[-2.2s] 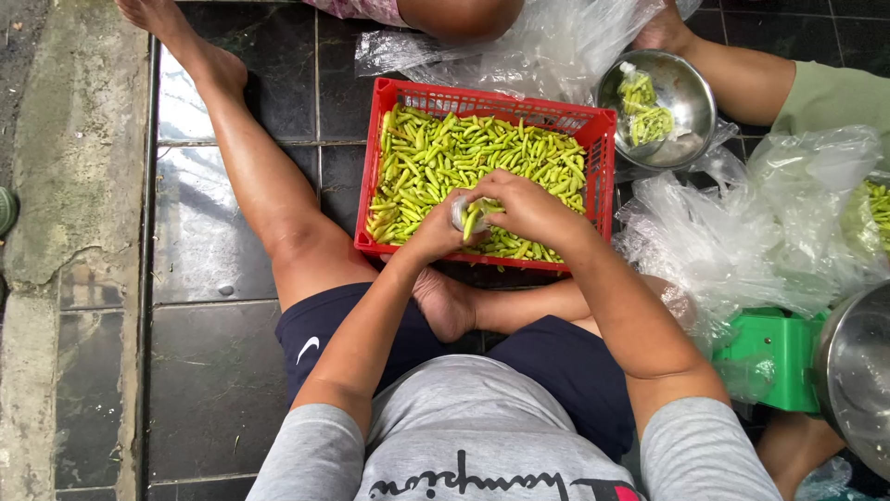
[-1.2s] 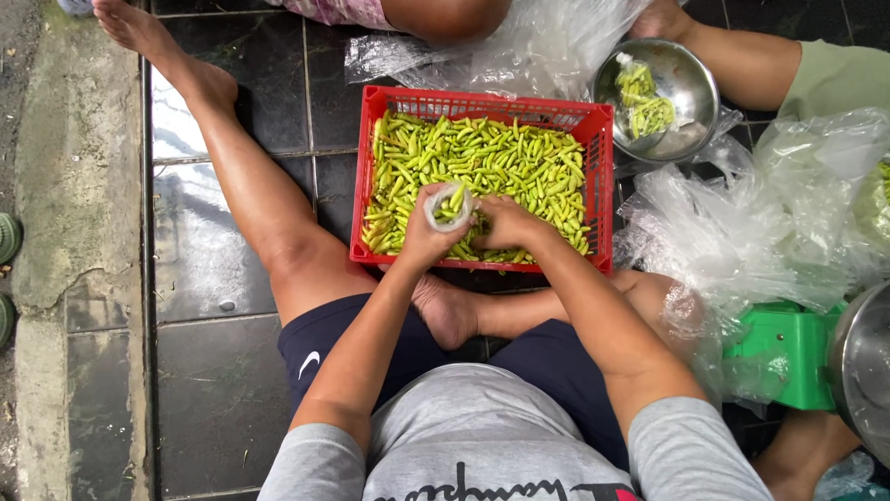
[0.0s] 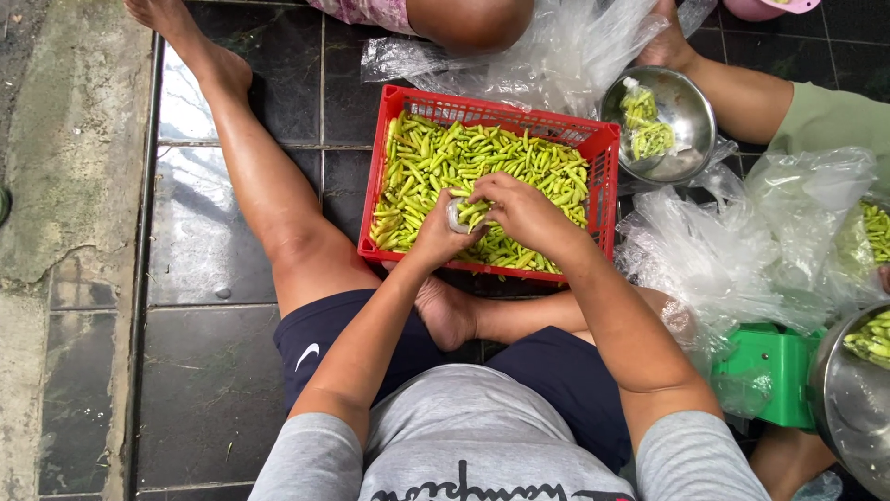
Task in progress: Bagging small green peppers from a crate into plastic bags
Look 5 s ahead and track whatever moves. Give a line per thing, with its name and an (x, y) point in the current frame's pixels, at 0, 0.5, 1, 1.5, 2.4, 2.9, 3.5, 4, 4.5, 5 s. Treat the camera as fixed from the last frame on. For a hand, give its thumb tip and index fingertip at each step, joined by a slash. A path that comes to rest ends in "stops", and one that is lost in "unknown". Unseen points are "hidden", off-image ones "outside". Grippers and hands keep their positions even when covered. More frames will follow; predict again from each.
small clear plastic bag of green peppers: (466, 216) (465, 214) (470, 216) (480, 212) (472, 259) (468, 307) (482, 313) (532, 276) (464, 263) (536, 353)
left hand: (489, 231)/(466, 195) (485, 234)/(467, 191) (482, 236)/(473, 186) (467, 208)/(463, 198) (475, 280)/(479, 269) (473, 332)/(477, 316) (493, 342)/(497, 326) (483, 281)/(501, 309) (440, 263)/(476, 270) (524, 389)/(564, 356)
right hand: (487, 215)/(472, 202) (471, 218)/(474, 199) (483, 207)/(484, 192) (493, 199)/(496, 183) (540, 247)/(592, 151) (668, 188)/(640, 185) (574, 270)/(572, 241) (493, 286)/(491, 308) (535, 306)/(499, 304) (510, 327)/(498, 319)

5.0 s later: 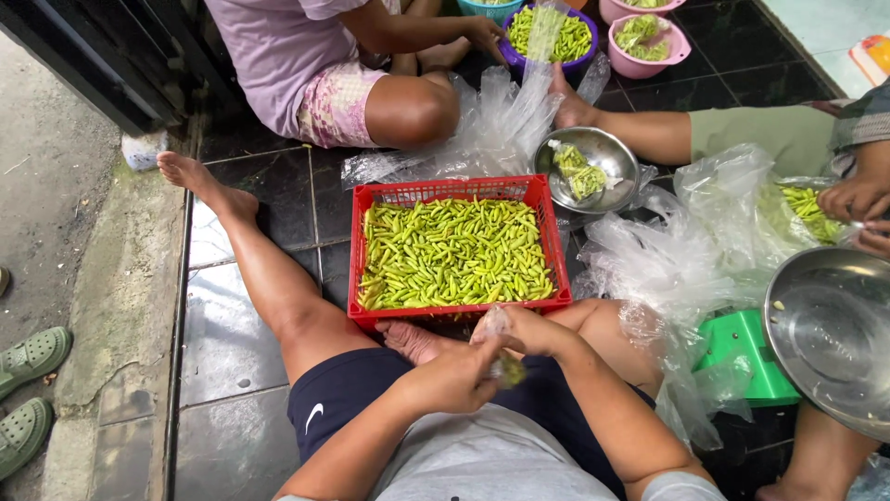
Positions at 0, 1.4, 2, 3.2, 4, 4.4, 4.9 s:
small clear plastic bag of green peppers: (503, 359) (494, 343) (503, 335) hidden (590, 147) stops
small clear plastic bag: hidden hidden hidden hidden (523, 236) (514, 252) (511, 247)
left hand: (492, 386)/(518, 349) (485, 346)/(470, 288) (480, 338)/(488, 323) (475, 334)/(472, 299) (479, 325)/(482, 300) (497, 332)/(481, 283) (487, 309)/(489, 315)
right hand: (482, 345)/(474, 343) (484, 351)/(495, 296) (494, 328)/(501, 331) (605, 224)/(606, 217) (539, 261)/(546, 239) (517, 263)/(513, 245) (516, 220)/(531, 192)

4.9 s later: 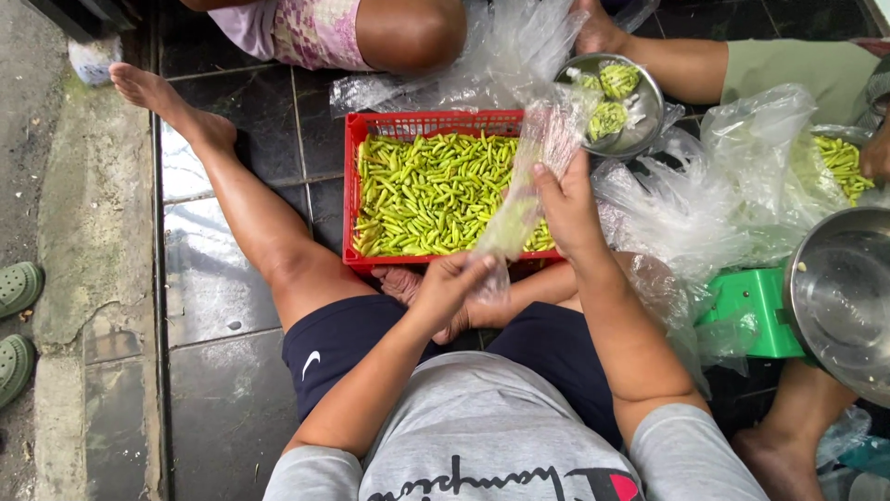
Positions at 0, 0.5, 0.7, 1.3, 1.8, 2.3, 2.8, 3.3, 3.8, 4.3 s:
small clear plastic bag: (526, 195) (464, 240) (462, 240) (478, 251) (476, 268) (483, 272) (484, 264) (483, 269) (473, 280) (472, 254)
left hand: (494, 262)/(495, 267) (468, 264)/(475, 242) (474, 260)/(473, 258) (477, 265)/(467, 260) (479, 275)/(475, 274) (465, 274)/(454, 263) (469, 278)/(465, 265) (466, 274)/(473, 279) (458, 284)/(455, 253) (466, 261)/(462, 257)
right hand: (534, 164)/(555, 130) (483, 254)/(479, 251) (483, 253)/(478, 261) (505, 236)/(498, 246) (496, 252)/(496, 266) (477, 288)/(483, 282) (479, 292)/(489, 282) (483, 287)/(491, 272) (476, 294)/(483, 259) (474, 268)/(471, 270)

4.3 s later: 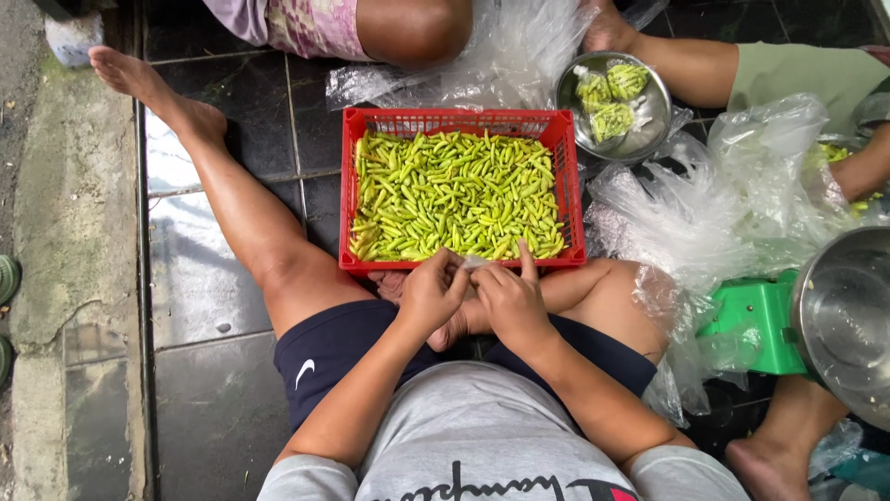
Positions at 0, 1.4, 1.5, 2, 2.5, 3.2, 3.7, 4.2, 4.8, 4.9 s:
small clear plastic bag: (474, 264) (452, 203) (449, 203) (439, 203) (442, 205) (453, 212) (451, 214) stops
handful of green peppers: hidden hidden hidden hidden hidden (490, 221) (458, 204) (442, 201) (437, 201) hidden
left hand: (468, 272)/(464, 267) (464, 220)/(440, 183) (462, 220)/(438, 182) (452, 222)/(428, 184) (455, 225)/(433, 183) (460, 230)/(444, 186) (463, 234)/(449, 194) (464, 229)/(445, 189) stops
right hand: (476, 280)/(474, 282) (450, 250)/(473, 227) (453, 248)/(472, 227) (453, 242)/(462, 221) (456, 240)/(468, 225) (485, 233)/(483, 215) (461, 211)/(458, 201) (452, 196)/(440, 189) (445, 201)/(429, 193) (433, 207)/(431, 201)

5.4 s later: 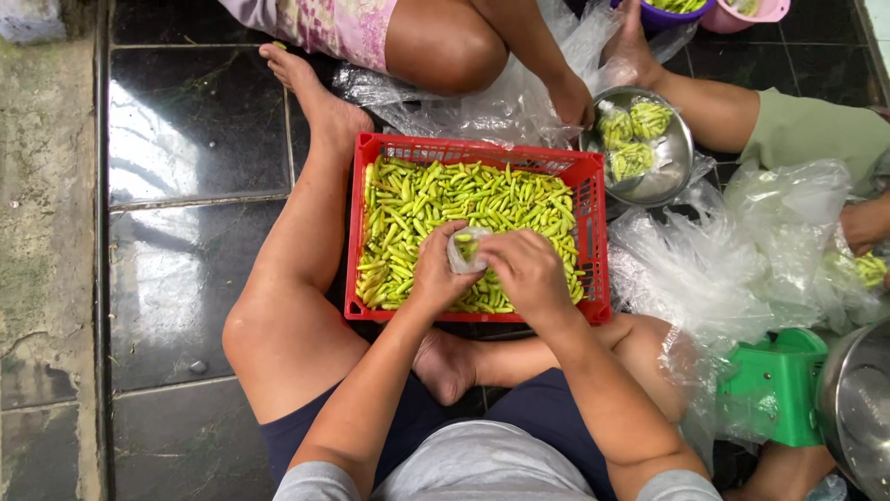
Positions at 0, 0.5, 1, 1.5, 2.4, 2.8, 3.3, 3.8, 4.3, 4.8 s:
small clear plastic bag: (469, 250) (471, 250) (469, 249) (471, 243) (467, 251) (471, 252) (460, 248) (462, 253) (445, 244) (447, 239)
handful of green peppers: hidden hidden hidden (518, 255) (473, 252) (469, 250) hidden hidden hidden hidden
left hand: (485, 271)/(464, 225) (485, 272)/(461, 222) (485, 270)/(461, 219) (484, 267)/(462, 218) (489, 269)/(467, 220) (489, 265)/(464, 218) (488, 265)/(461, 215) (465, 257)/(461, 238) (431, 229)/(429, 225) (428, 219)/(426, 216)
right hand: (482, 255)/(478, 250) (534, 239)/(508, 234) (473, 292)/(490, 266) (508, 271)/(508, 242) (478, 252)/(466, 236) (481, 235)/(480, 228) (466, 255)/(461, 252) (476, 278)/(487, 242) (486, 280)/(486, 265) (490, 248)/(487, 237)

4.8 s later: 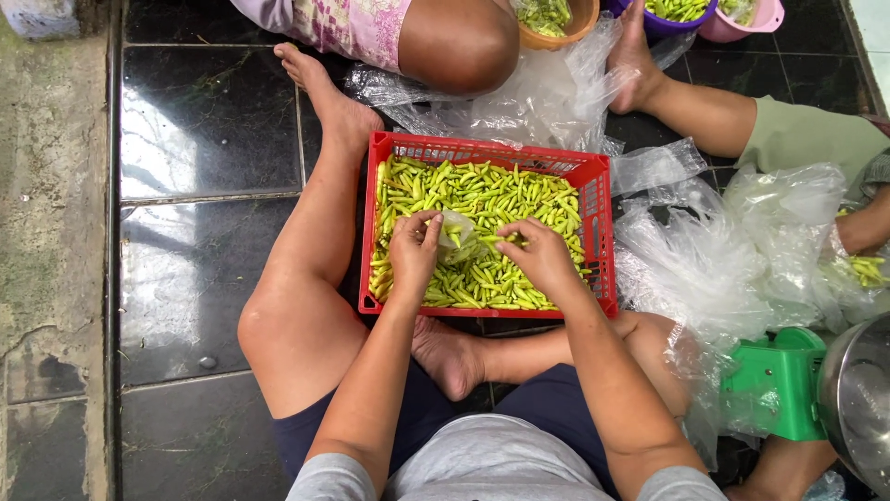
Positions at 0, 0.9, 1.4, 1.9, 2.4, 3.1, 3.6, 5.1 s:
small clear plastic bag: (458, 238) (453, 230) (472, 244) (467, 252) (464, 250) (472, 254) (482, 254) (474, 242)
handful of green peppers: (498, 238) (455, 224) hidden hidden hidden hidden hidden hidden
left hand: (439, 219)/(437, 215) (440, 219)/(439, 210) (463, 234)/(452, 206) (468, 241)/(462, 212) (460, 241)/(438, 204) (466, 255)/(464, 232) (473, 239)/(466, 241) (462, 233)/(463, 230)
right hand: (501, 248)/(498, 236) (457, 228)/(459, 214) (492, 230)/(489, 222) (475, 262)/(465, 263) (486, 248)/(486, 237) (477, 265)/(472, 247) (489, 283)/(496, 258) (483, 262)/(473, 220)

